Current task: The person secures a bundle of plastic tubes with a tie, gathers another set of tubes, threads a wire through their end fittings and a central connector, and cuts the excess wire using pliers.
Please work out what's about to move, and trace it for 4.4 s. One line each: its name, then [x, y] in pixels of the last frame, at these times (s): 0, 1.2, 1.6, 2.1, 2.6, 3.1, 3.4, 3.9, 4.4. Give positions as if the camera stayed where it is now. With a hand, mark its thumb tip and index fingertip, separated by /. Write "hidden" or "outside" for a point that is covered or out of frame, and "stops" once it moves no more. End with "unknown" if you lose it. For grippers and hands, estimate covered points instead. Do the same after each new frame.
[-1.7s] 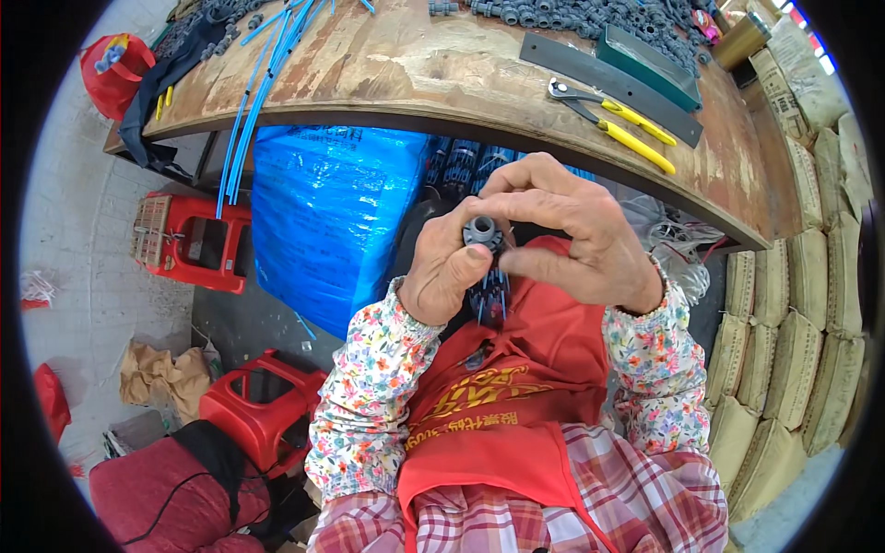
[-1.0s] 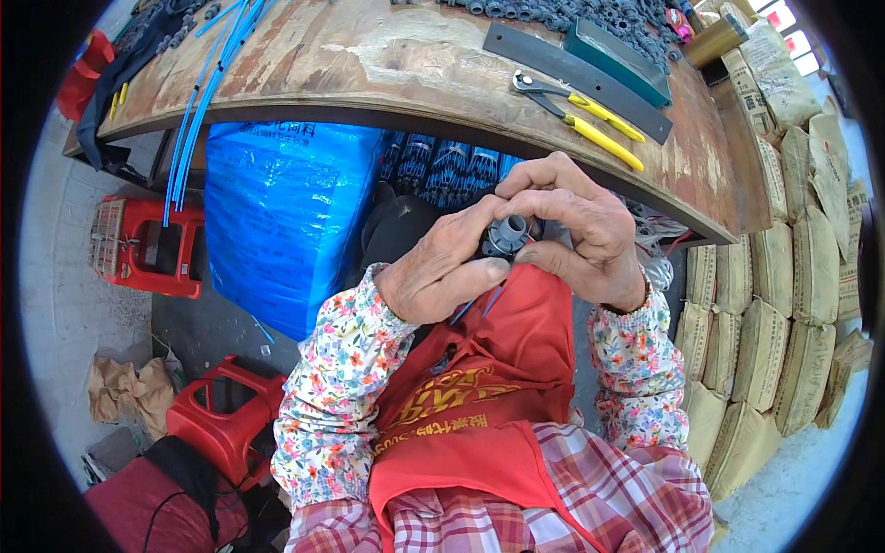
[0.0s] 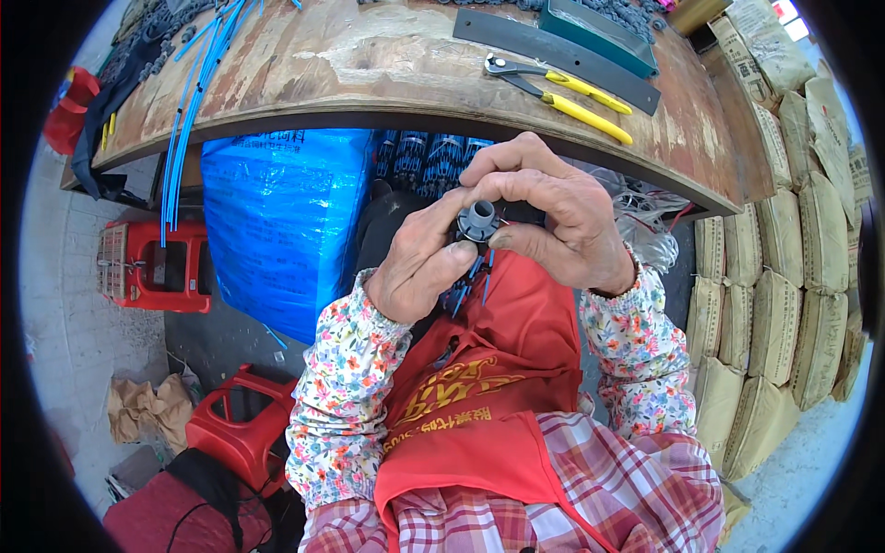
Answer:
blue tube bundle with gray wired connector: [477, 227] [461, 234] [434, 239] [358, 238] [330, 244] [360, 233] [383, 206] [414, 203] [412, 218]
left hand: [472, 253]/[492, 190] [488, 259]/[478, 204] [471, 259]/[457, 226] [380, 260]/[389, 229] [337, 268]/[358, 218] [376, 254]/[389, 201] [410, 230]/[406, 197] [429, 221]/[429, 200] [427, 243]/[442, 216]
right hand: [490, 246]/[481, 197] [482, 246]/[465, 203] [480, 277]/[480, 194] [414, 292]/[437, 252] [372, 285]/[390, 250] [402, 259]/[419, 247] [434, 229]/[451, 223] [578, 136]/[598, 114] [567, 119]/[596, 99]

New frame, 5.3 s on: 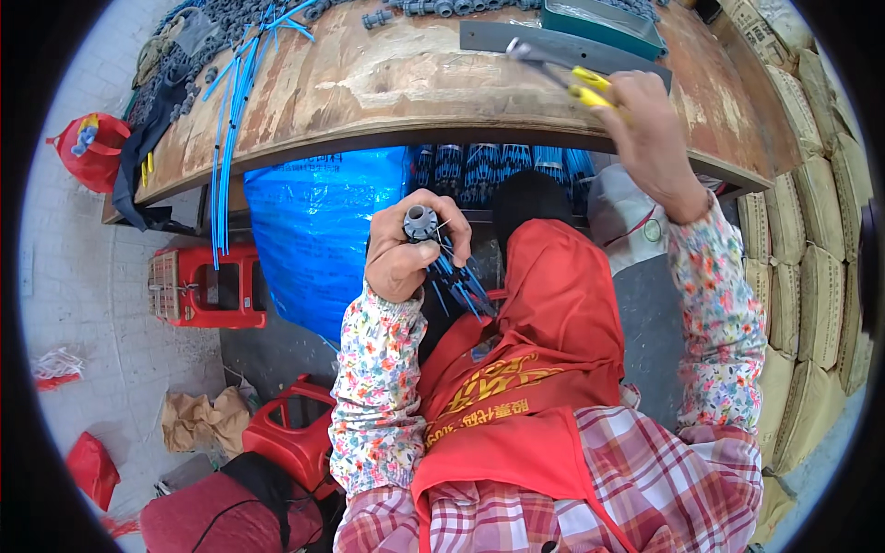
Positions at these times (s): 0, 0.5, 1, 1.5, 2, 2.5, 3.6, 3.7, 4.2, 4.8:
blue tube bundle with gray wired connector: [423, 228] [455, 245] [450, 250] [476, 241] [459, 233] [455, 224] [424, 230] [424, 231] [442, 237] [450, 251]
yellow-handled cutting pliers: [575, 80] [529, 327] [514, 332] [558, 292] [537, 300] [544, 272] [504, 300] [505, 300] [524, 289] [517, 322]
left hand: [434, 248]/[457, 221] [462, 276]/[491, 249] [457, 282]/[487, 254] [484, 270]/[507, 241] [467, 262]/[496, 237] [466, 246]/[490, 223] [428, 254]/[458, 228] [430, 254]/[459, 227] [458, 261]/[476, 232] [455, 281]/[484, 252]
right hand: [599, 112]/[609, 101] [584, 344]/[515, 364] [567, 335]/[505, 366] [570, 345]/[569, 300] [567, 365]/[569, 316] [554, 321]/[587, 262] [538, 375]/[546, 332] [542, 371]/[549, 331] [535, 344]/[562, 282] [546, 382]/[547, 355]

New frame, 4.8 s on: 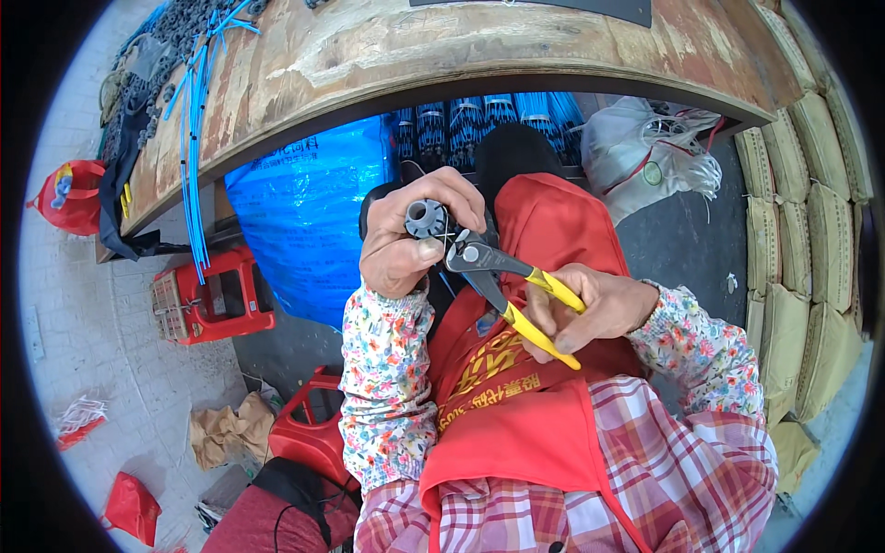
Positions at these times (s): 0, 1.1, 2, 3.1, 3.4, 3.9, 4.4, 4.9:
blue tube bundle with gray wired connector: [427, 221] [438, 228] [420, 241] [466, 270] [474, 267] [454, 255] [474, 257] [446, 252]
yellow-handled cutting pliers: [517, 290] [518, 303] [543, 268] [552, 319] [557, 319] [545, 313] [579, 275] [551, 306]
left hand: [436, 255]/[469, 217] [449, 263]/[477, 225] [466, 252]/[453, 231] [499, 283]/[506, 257] [508, 282]/[502, 262] [491, 265]/[478, 252] [503, 279]/[499, 242] [479, 300]/[493, 244]
right hand: [558, 353]/[555, 322] [560, 321]/[549, 345] [560, 307]/[538, 305] [608, 328]/[566, 355] [611, 337]/[566, 358] [586, 333]/[567, 354] [585, 323]/[602, 241] [601, 362]/[590, 323]

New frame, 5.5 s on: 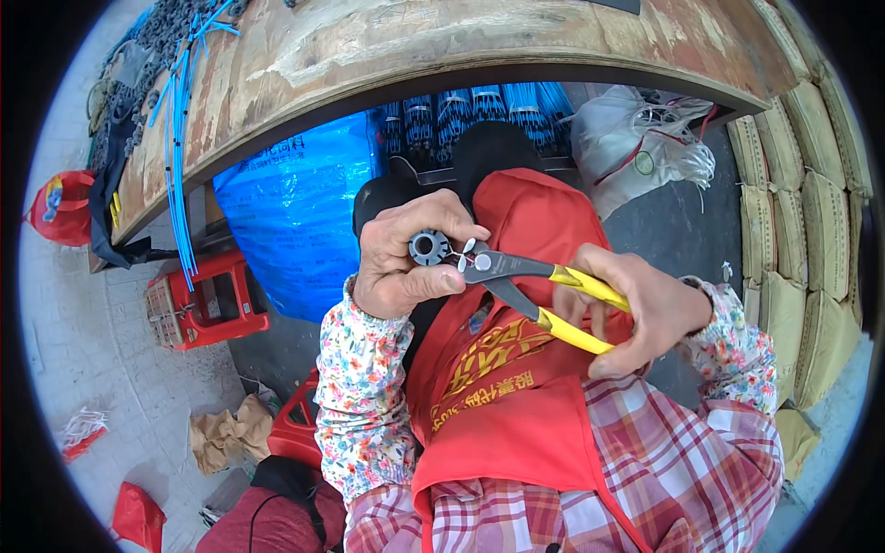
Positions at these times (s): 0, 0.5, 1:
yellow-handled cutting pliers: [543, 292] [541, 246] [533, 291]
left hand: [470, 288]/[480, 232] [473, 264]/[470, 210] [455, 290]/[473, 226]
right hand: [591, 363]/[571, 297] [565, 284]/[598, 220] [591, 346]/[588, 314]

